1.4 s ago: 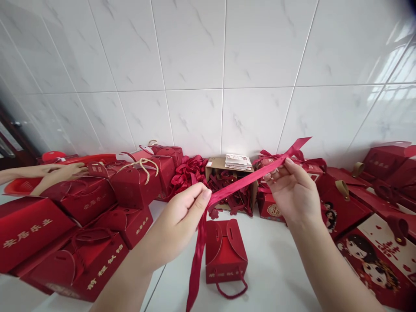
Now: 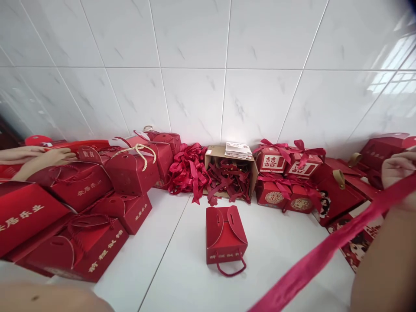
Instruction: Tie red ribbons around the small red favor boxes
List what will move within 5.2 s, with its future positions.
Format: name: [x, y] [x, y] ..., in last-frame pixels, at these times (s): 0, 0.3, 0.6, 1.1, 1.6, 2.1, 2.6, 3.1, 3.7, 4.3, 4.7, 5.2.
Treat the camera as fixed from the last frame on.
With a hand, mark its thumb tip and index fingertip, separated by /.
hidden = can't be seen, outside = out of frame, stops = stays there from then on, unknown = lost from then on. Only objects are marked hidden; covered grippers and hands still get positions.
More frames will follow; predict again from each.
small red favor box with cord handle: [225, 235] [225, 235] [228, 237] [228, 237] [234, 235] [239, 239] [237, 233] [238, 242] [242, 248] [239, 248] [237, 267] [236, 264]
red satin ribbon: hidden [322, 233] [296, 250] [296, 247] [292, 248] [280, 240] [272, 250] [267, 256] [274, 262] [271, 265] [260, 254] [247, 251]

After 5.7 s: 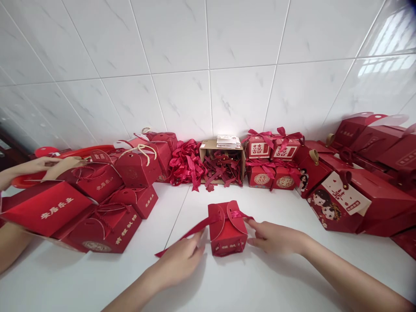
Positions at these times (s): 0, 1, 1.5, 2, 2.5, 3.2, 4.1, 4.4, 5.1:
small red favor box with cord handle: [227, 229] [227, 233] [226, 231] [225, 229] [221, 220] [224, 239] [223, 244] [223, 244] [227, 244]
red satin ribbon: [234, 215] [237, 207] [235, 204] [233, 199] [232, 196] [235, 214] [226, 197] [221, 211] [227, 229]
left hand: [202, 247]/[208, 246] [181, 180]/[185, 178] [193, 166]/[189, 178] [201, 153]/[208, 156] [192, 150]/[199, 150] [205, 166]/[210, 176] [211, 187]/[212, 172] [169, 203]/[175, 198] [218, 229]/[209, 223]
right hand: [250, 243]/[242, 230] [265, 169]/[263, 164] [251, 156]/[249, 162] [244, 147]/[240, 152] [255, 138]/[251, 144] [244, 154]/[244, 164] [239, 197]/[217, 197] [283, 206]/[275, 207] [240, 222]/[251, 231]

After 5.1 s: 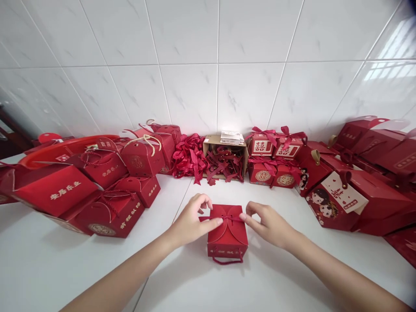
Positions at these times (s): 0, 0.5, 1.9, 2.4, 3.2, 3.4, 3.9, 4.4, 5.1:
small red favor box with cord handle: [228, 232] [227, 229] [227, 228] [227, 229] [236, 226] [236, 226] [230, 227] [228, 231] [228, 238]
red satin ribbon: [228, 218] [228, 219] [227, 219] [226, 218] [244, 211] [239, 210] [228, 212] [226, 215] [235, 208]
left hand: [219, 218]/[211, 212] [220, 220]/[212, 216] [212, 216]/[199, 224] [210, 214]/[204, 229] [227, 208]/[233, 194] [226, 208]/[227, 188] [209, 214]/[208, 197] [215, 218]/[204, 230] [237, 201]/[235, 185]
right hand: [241, 213]/[251, 222] [232, 239]/[227, 215] [251, 214]/[264, 222] [245, 226]/[254, 234] [256, 212]/[254, 230] [247, 213]/[242, 221] [232, 205]/[231, 217] [231, 217]/[226, 223] [227, 217]/[236, 235]

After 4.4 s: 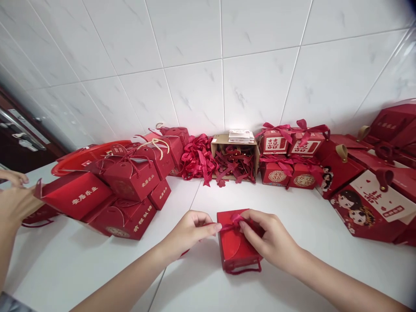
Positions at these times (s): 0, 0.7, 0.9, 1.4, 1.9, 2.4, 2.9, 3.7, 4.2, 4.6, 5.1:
small red favor box with cord handle: [238, 241] [238, 249] [240, 248] [241, 250] [241, 249] [241, 242] [239, 251] stops
red satin ribbon: [235, 222] [245, 215] [237, 219] [235, 223] [234, 222] [238, 219] [238, 235] [238, 235] [240, 238] stops
left hand: [224, 225]/[212, 238] [247, 209]/[245, 189] [233, 225]/[234, 224] [227, 228]/[228, 232] [224, 224]/[229, 230] [235, 224]/[236, 222] [231, 231]/[235, 232] [231, 235]/[235, 233] [223, 228]/[229, 231] [226, 235]/[228, 230] [235, 243]/[227, 237]
right hand: [241, 224]/[236, 230] [237, 224]/[248, 245] [237, 220]/[242, 234] [238, 226]/[234, 224] [234, 226]/[236, 239] [238, 219]/[236, 230] [257, 230]/[244, 221] [249, 233]/[234, 237] [253, 247]/[233, 256] [255, 245]/[236, 259] [253, 249]/[238, 258]

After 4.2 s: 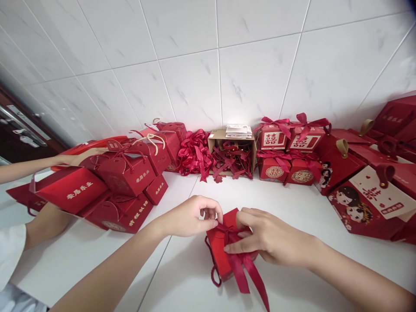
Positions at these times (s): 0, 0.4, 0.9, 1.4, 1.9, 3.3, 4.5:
left hand: [215, 224]/[220, 227] [217, 231]/[219, 226] [226, 239]/[218, 233] [230, 229]/[215, 230] [239, 224]/[212, 225] [239, 227]/[232, 235] [236, 236]/[232, 239]
right hand: [244, 243]/[223, 252] [246, 242]/[226, 255] [244, 245]/[227, 254] [245, 242]/[229, 254] [244, 227]/[243, 230] [240, 221]/[243, 227] [251, 237]/[267, 232]

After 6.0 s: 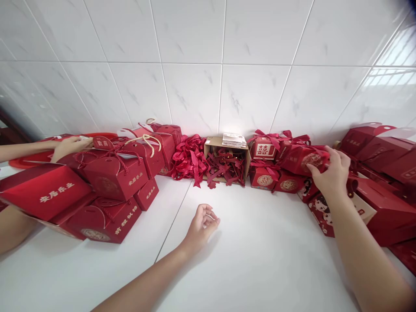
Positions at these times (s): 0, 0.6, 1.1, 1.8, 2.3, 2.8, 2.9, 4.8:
small red favor box with cord handle: [303, 159] [298, 161] [288, 157] stops
red satin ribbon: [303, 146] [298, 148] [287, 139] stops
small red favor box with gold emblem: [109, 223] [109, 223] [109, 223] [109, 223] [119, 212] [123, 213] [124, 210] [222, 212]
left hand: [218, 218]/[212, 212] [217, 220]/[212, 212] [197, 212]/[198, 195] [108, 238]/[43, 220] [135, 211]/[98, 199] [135, 207]/[98, 200] [135, 207]/[101, 200] [184, 167]/[185, 166]
right hand: [307, 163]/[323, 148] [289, 166]/[308, 154] [272, 181]/[295, 150] [214, 205]/[210, 199] [172, 200]/[173, 193] [126, 196]/[150, 161] [122, 195]/[140, 159] unknown

